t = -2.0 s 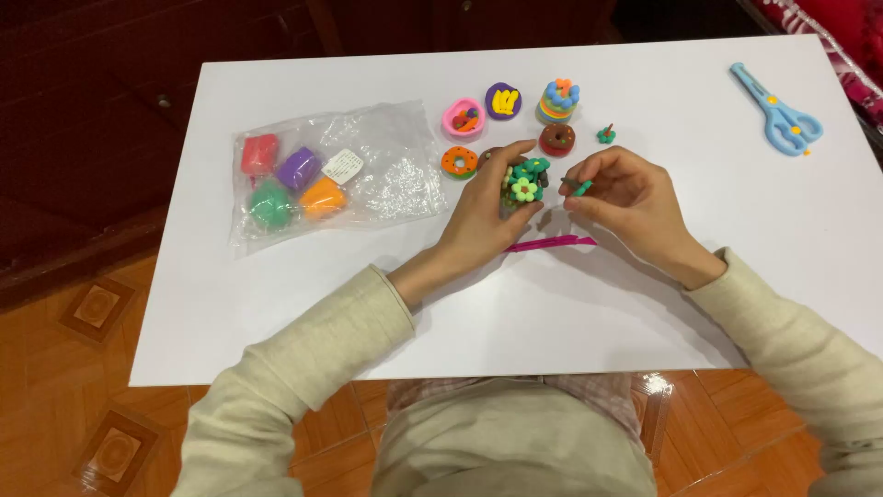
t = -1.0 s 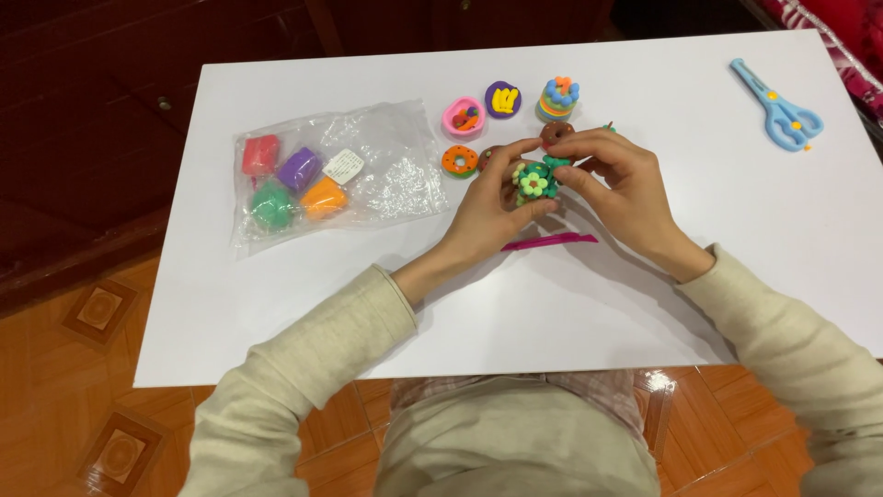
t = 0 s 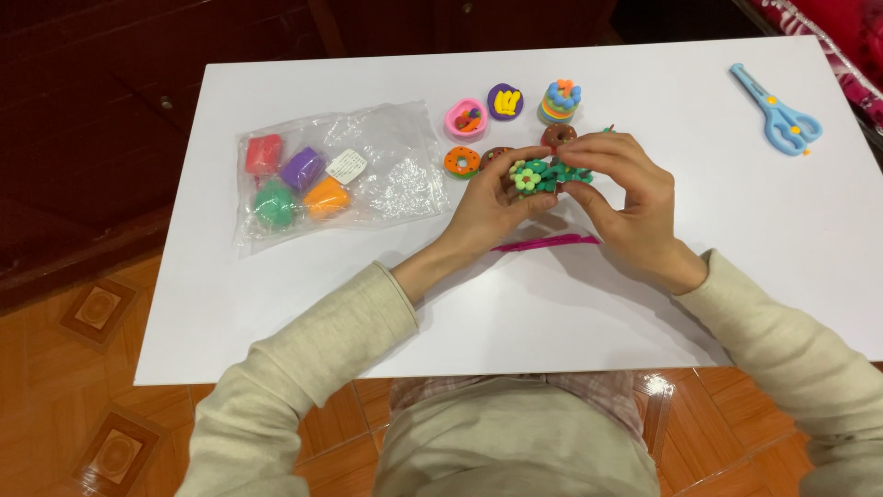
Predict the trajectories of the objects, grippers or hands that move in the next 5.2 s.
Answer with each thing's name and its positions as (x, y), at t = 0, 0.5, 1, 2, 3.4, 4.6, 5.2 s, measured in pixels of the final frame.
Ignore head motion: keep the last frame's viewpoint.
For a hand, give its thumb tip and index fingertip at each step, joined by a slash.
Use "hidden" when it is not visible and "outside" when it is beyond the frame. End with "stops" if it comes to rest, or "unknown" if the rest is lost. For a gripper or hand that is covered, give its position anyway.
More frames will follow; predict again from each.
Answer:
beaded green clay pot: (530, 182) (534, 188) (534, 184) (534, 189) (553, 186) (550, 175) (535, 178)
teal clay flower with yellow center: (560, 171) (553, 176) (551, 171) (545, 175) (567, 148) (564, 152) hidden
light green clay flower with green stem: (526, 178) (533, 189) (530, 182) (527, 190) (550, 164) (555, 176) (561, 174)
left hand: (558, 201)/(546, 143) (562, 209)/(551, 153) (563, 204)/(548, 148) (561, 213)/(547, 160) (548, 186)/(554, 156) (555, 193)/(547, 151) (546, 204)/(543, 154)
right hand: (564, 179)/(562, 153) (554, 186)/(552, 165) (570, 166)/(551, 143) (572, 174)/(555, 150) (565, 182)/(568, 168) (578, 181)/(582, 167) (557, 190)/(560, 159)

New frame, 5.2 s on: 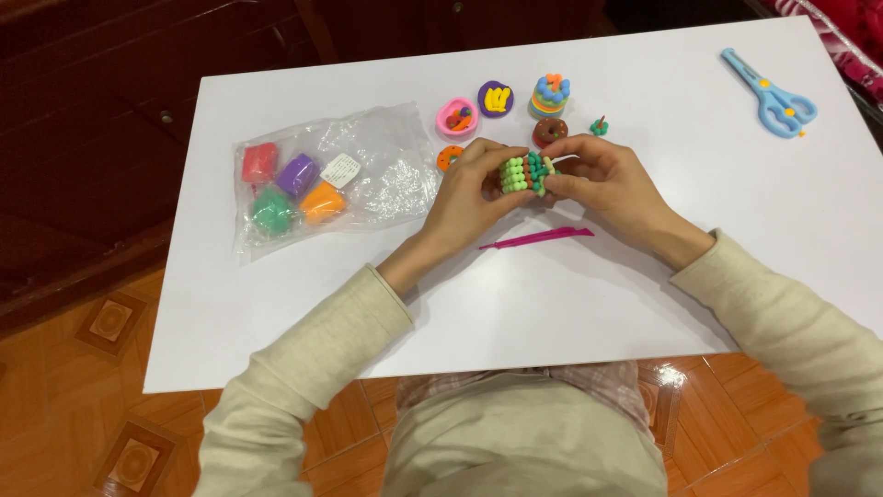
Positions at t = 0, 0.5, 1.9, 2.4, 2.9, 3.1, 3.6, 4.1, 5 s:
beaded green clay pot: (523, 174) (524, 176) (526, 159) (528, 162) (518, 155) (529, 166) (526, 163) (531, 169) (529, 170)
teal clay flower with yellow center: hidden hidden hidden hidden (532, 141) (546, 154) (579, 149) (622, 184) (622, 184)
light green clay flower with green stem: (548, 168) (555, 175) (565, 200) stops
left hand: (534, 199)/(529, 150) (530, 198)/(530, 152) (533, 178)/(518, 139) (536, 182)/(525, 140) (531, 178)/(518, 128) (543, 186)/(533, 132) (538, 184)/(533, 129) (536, 193)/(531, 140) (539, 187)/(530, 144)
right hand: (545, 184)/(546, 154) (537, 196)/(540, 151) (553, 163)/(558, 157) (546, 173)/(546, 145) (556, 172)/(561, 151) (546, 164)/(543, 133) (575, 155)/(574, 136) (552, 182)/(559, 175) (544, 183)/(551, 169)

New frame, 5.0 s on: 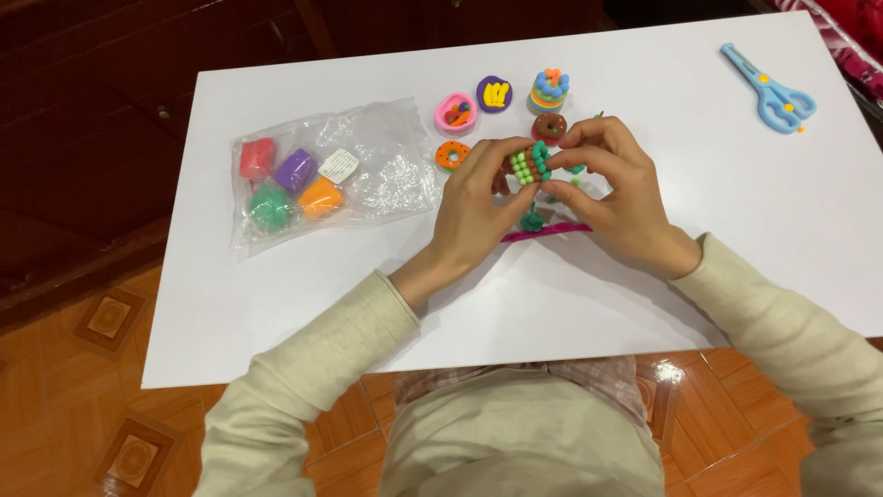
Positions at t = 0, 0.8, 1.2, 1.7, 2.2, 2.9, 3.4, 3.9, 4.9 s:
beaded green clay pot: (530, 164) (536, 173) (534, 155) (548, 161) (550, 155) (533, 151) (526, 151) (535, 156) (546, 174)
beaded clay pot half: hidden hidden hidden hidden hidden (571, 147) (626, 92) (633, 96) (633, 96)
left hand: (540, 182)/(530, 138) (539, 188)/(542, 143) (535, 178)/(530, 125) (548, 185)/(541, 126) (544, 176)/(537, 142) (514, 161)/(536, 146) (507, 155)/(512, 159) (527, 175)/(542, 139) (543, 173)/(546, 163)
right hand: (545, 177)/(551, 164) (542, 180)/(549, 170) (553, 172)/(556, 141) (543, 182)/(550, 130) (549, 179)/(552, 139) (582, 156)/(555, 131) (637, 97)/(627, 75) (666, 68)/(659, 53) (540, 195)/(540, 140)

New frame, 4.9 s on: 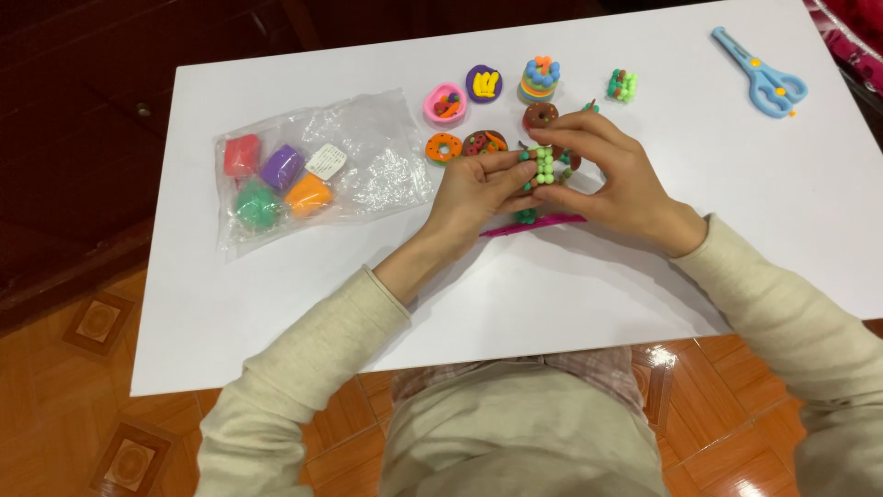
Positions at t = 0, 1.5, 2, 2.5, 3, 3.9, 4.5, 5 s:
beaded green clay pot: (539, 166) (579, 69) stops
teal clay flower with dark stem: (569, 152) (569, 152) (569, 152) (569, 158) (592, 138) stops
light green clay flower with dark stem: hidden (530, 147) (530, 147) (530, 147) (544, 138) (525, 262) (534, 263) (552, 159)
dark brown clay flower: hidden hidden (523, 161) (523, 161) (542, 149) (610, 102) (619, 106) (619, 106)
small light green clay ball: (580, 173) (580, 173) (580, 173) (580, 173) (580, 173) (580, 173) (580, 173) (599, 172)
left hand: (537, 164)/(539, 154) (510, 153)/(515, 139) (496, 142)/(501, 137) (510, 161)/(516, 150) (535, 150)/(535, 135) (546, 183)/(548, 177) (523, 270)/(529, 252) (556, 173)/(553, 154)
right hand: (534, 188)/(533, 131) (575, 86)/(572, 58) (618, 95)/(613, 65) (568, 163)/(567, 154) (591, 130)/(590, 125) (620, 96)/(618, 94) (599, 140)/(598, 127) (587, 176)/(587, 166)

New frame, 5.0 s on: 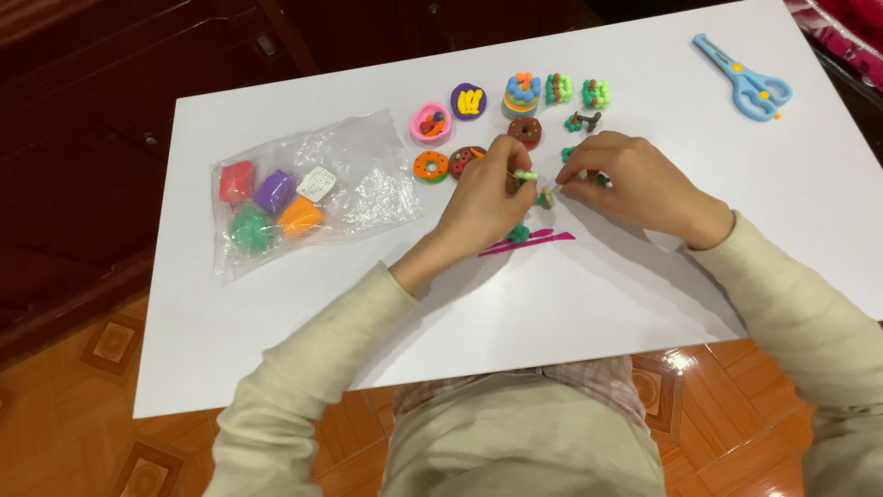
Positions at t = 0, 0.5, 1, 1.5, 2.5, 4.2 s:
teal clay flower with dark stem: (567, 155) (567, 155) (567, 155) hidden hidden (633, 132)
light green clay flower with green stem: (545, 199) (548, 186) (557, 158) (552, 160) (641, 139) (641, 139)
light green clay flower with dark stem: (524, 175) (532, 178) (540, 157) (537, 154) (617, 114) hidden
small light green clay ball: (559, 189) (583, 160) (599, 133) (622, 123) (658, 108) hidden
left hand: (529, 188)/(525, 170) (547, 204)/(552, 177) (557, 175)/(558, 147) (555, 170)/(559, 148) (598, 111)/(627, 104) (602, 143)/(623, 125)
right hand: (562, 189)/(562, 180) (578, 176)/(575, 156) (595, 142)/(593, 133) (571, 164)/(572, 163) (644, 111)/(625, 109) (619, 150)/(630, 115)

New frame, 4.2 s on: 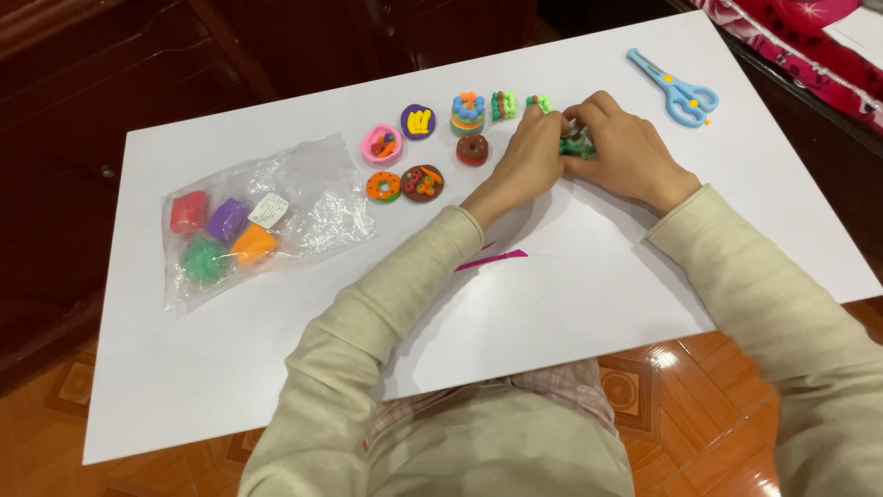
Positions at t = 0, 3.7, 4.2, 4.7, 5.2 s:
teal clay flower with dark stem: (575, 144) (569, 116) stops
pink plastic sculpting tools: (488, 260) (472, 261) (529, 189) (523, 220) (606, 164)
left hand: (546, 155)/(565, 137) (454, 273)/(448, 254) (504, 212)/(517, 200) (415, 232)/(431, 217) (287, 207)/(299, 195)
right hand: (560, 162)/(568, 128) (849, 316)/(817, 297) (527, 214)/(527, 197) (527, 217)/(529, 211) (599, 165)/(597, 156)

